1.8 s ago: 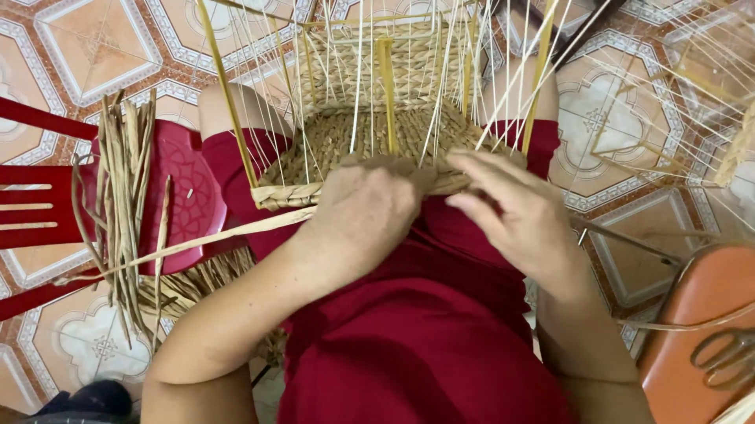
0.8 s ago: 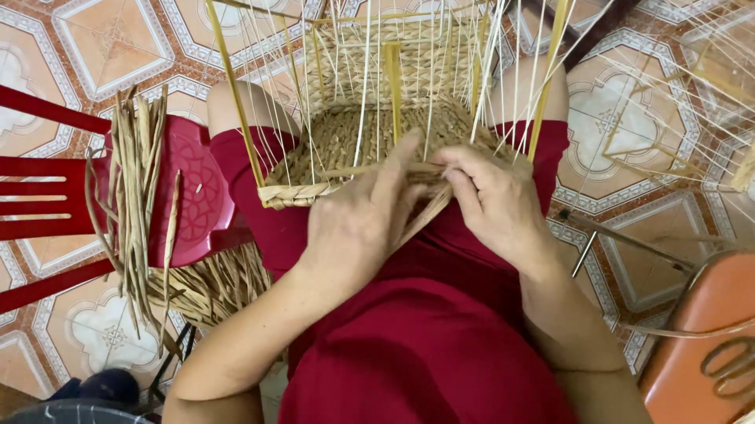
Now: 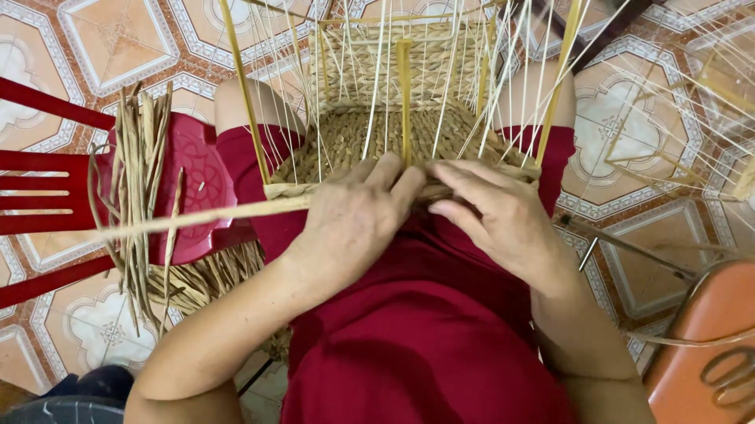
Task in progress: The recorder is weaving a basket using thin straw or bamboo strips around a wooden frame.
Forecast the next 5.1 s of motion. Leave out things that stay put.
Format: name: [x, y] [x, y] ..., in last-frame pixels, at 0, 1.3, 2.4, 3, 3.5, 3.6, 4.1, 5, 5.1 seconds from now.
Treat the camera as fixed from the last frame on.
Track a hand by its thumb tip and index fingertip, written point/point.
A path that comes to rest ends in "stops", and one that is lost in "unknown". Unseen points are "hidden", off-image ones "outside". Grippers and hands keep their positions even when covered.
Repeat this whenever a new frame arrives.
woven basket with yellow frame: [399, 100] [398, 98] [398, 100] [399, 107] [376, 100] [378, 100] [381, 118] [374, 103] [371, 96]
long dried straw strand: [195, 219] [210, 216] [218, 271] [225, 273] [319, 243] [307, 255] [337, 258] [318, 278] [303, 282]
tapered dried straw strand: [173, 226] [173, 226] [173, 226] [173, 226] [173, 226] [169, 221] [151, 199] [89, 172] [141, 199]
left hand: [399, 192]/[404, 176] [392, 188]/[388, 171] [402, 199]/[409, 180] [390, 164]/[382, 95] [247, 179]/[254, 161] [111, 153]/[108, 136] [167, 192]/[158, 195] [84, 104]/[95, 77] [145, 133]/[157, 120]
right hand: [437, 202]/[437, 164] [436, 174]/[428, 159] [431, 161]/[441, 141] [417, 164]/[415, 160] [462, 157]/[466, 123] [487, 158]/[489, 139] [536, 176]/[522, 178] [481, 173]/[470, 162] [462, 171]/[453, 155]

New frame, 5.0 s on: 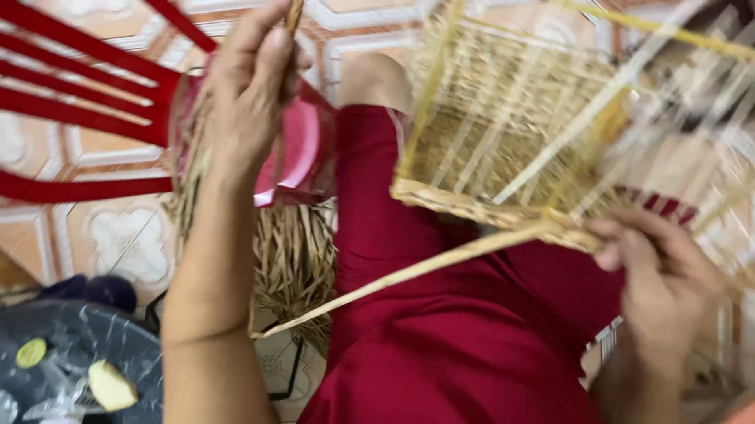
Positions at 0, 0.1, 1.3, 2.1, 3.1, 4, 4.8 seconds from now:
woven basket with yellow frame: [537, 124] [548, 118] [574, 129] [577, 134] [555, 130] [565, 142] [591, 142]
long dried straw strand: [407, 273] [403, 275] [363, 210] [352, 250] [432, 240] [492, 239] [425, 276]
tapered dried straw strand: [281, 106] [341, 157] [362, 312] [354, 335] [421, 147] [351, 201] [504, 110]
left hand: [285, 32]/[301, 9] [377, 91]/[385, 80] [534, 190]/[526, 185] [538, 267]/[556, 204] [525, 181]/[516, 204] [496, 218]/[498, 193] [536, 213]/[521, 193]
right hand: [633, 233]/[624, 218] [619, 226]/[614, 206] [560, 198]/[578, 189] [567, 200]/[576, 188] [543, 204]/[552, 186] [535, 192]/[541, 187] [513, 205]/[525, 190]

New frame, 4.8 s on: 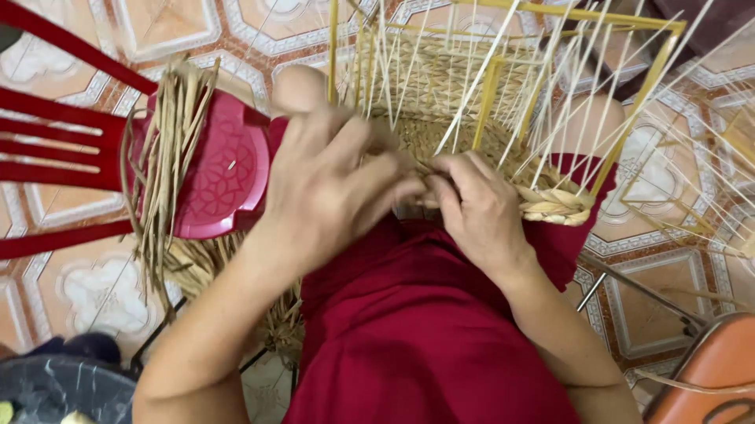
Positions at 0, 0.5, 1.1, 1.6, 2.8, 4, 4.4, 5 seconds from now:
woven basket with yellow frame: [462, 112] [458, 113] [463, 111] [460, 119] [470, 124] [466, 121] [464, 123] [457, 130]
long dried straw strand: [356, 262] [322, 291] hidden hidden hidden hidden hidden hidden
tapered dried straw strand: [414, 98] [499, 25] [224, 201] [212, 198] hidden hidden hidden hidden
left hand: [416, 181]/[397, 165] [421, 153]/[410, 160] [392, 190]/[397, 174] [366, 206]/[375, 175] [351, 144]/[347, 115] [351, 196]/[342, 158] [374, 240]/[382, 183] [358, 217]/[344, 190]
right hand: [427, 182]/[433, 167] [444, 169]/[441, 155] [421, 171]/[425, 165] [401, 192]/[405, 171] [420, 174]/[420, 160] [395, 184]/[393, 172] [407, 181]/[406, 164] [382, 187]/[383, 176]

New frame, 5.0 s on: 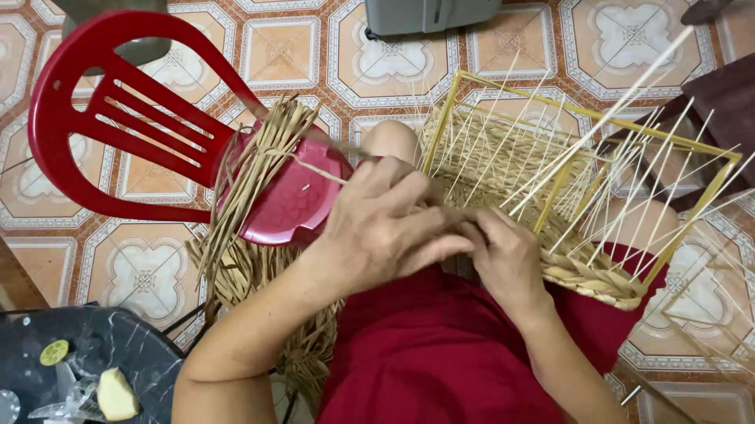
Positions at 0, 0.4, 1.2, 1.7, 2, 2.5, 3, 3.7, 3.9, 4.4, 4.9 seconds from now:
woven basket with yellow frame: [552, 188] [548, 184] [555, 188] [556, 187] [555, 187] [562, 187] [556, 189] [554, 188] [557, 188] [550, 183] [528, 180]
left hand: [457, 234]/[452, 209] [479, 192]/[470, 206] [435, 254]/[445, 205] [450, 213]/[430, 188] [434, 179]/[448, 180] [460, 216]/[457, 213] [409, 212]/[409, 187] [426, 195]/[414, 189] [421, 185]/[424, 178] [386, 167]/[401, 170] [273, 148]/[275, 149]
right hand: [461, 222]/[464, 213] [483, 213]/[483, 212] [478, 214]/[480, 188] [446, 210]/[450, 204] [463, 207]/[462, 202] [462, 206]/[460, 200] [455, 206]/[453, 200] [444, 202]/[451, 175] [445, 195]/[459, 174] [436, 197]/[432, 178] [500, 216]/[491, 201]

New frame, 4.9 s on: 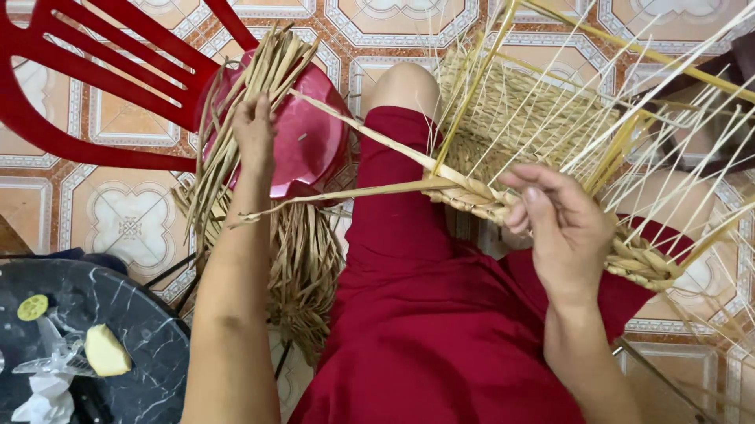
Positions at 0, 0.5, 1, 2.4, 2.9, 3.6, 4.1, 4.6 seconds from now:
woven basket with yellow frame: [572, 147] [574, 143] [606, 155] [605, 162] [608, 160] [613, 170] [664, 152] [633, 164]
wide yellowish straw strand: hidden hidden [314, 109] [351, 212] [293, 160] [376, 194] [529, 209] [538, 336]
left hand: [264, 94]/[266, 96] [234, 133]/[232, 135] [270, 146]/[282, 138] [436, 171]/[443, 171] [444, 217]/[427, 171] [432, 184]/[432, 181] [438, 86]/[441, 75] [457, 57]/[470, 63]
right hand: [532, 188]/[523, 170] [526, 203]/[518, 185] [518, 199]/[530, 143] [467, 174]/[470, 161] [468, 181]/[468, 166] [437, 175]/[454, 169] outside outside

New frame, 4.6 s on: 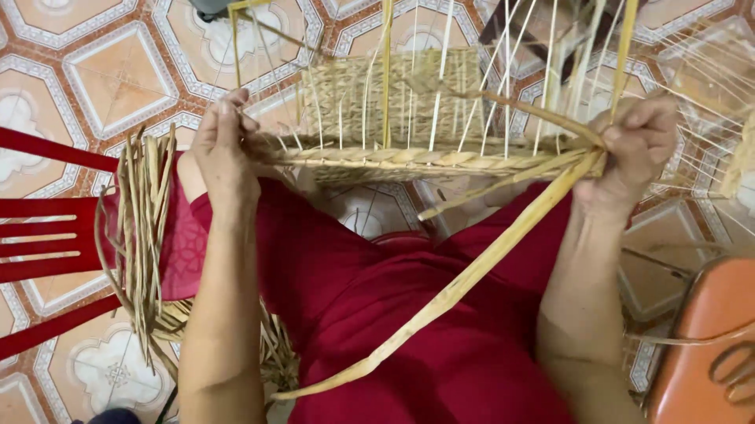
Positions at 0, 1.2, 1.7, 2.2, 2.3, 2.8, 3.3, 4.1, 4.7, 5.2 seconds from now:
woven basket with yellow frame: [425, 112] [395, 131] [396, 132] [398, 130] [397, 132] [395, 127] [397, 128] [397, 129] [397, 127] [403, 129]
wide yellowish straw strand: [454, 292] [389, 289] [354, 271] [349, 267] [342, 272] [343, 268] [373, 334] [390, 290] [498, 210] [594, 240]
left hand: [234, 106]/[253, 101] [246, 167]/[216, 146] [379, 178]/[386, 157] [223, 137]/[227, 135] [223, 143]/[234, 142] [231, 137]/[196, 110] [484, 230]/[497, 199] [448, 232]/[457, 222] [467, 218]/[486, 201] [551, 259]/[575, 254]
right hand: [613, 126]/[629, 128] [545, 191]/[543, 172] [540, 184]/[536, 167] [540, 190]/[544, 170] [541, 191]/[547, 170] [536, 185]/[537, 169] [539, 187]/[539, 175] [553, 192]/[552, 182] [549, 196]/[550, 185] [520, 208]/[527, 189]

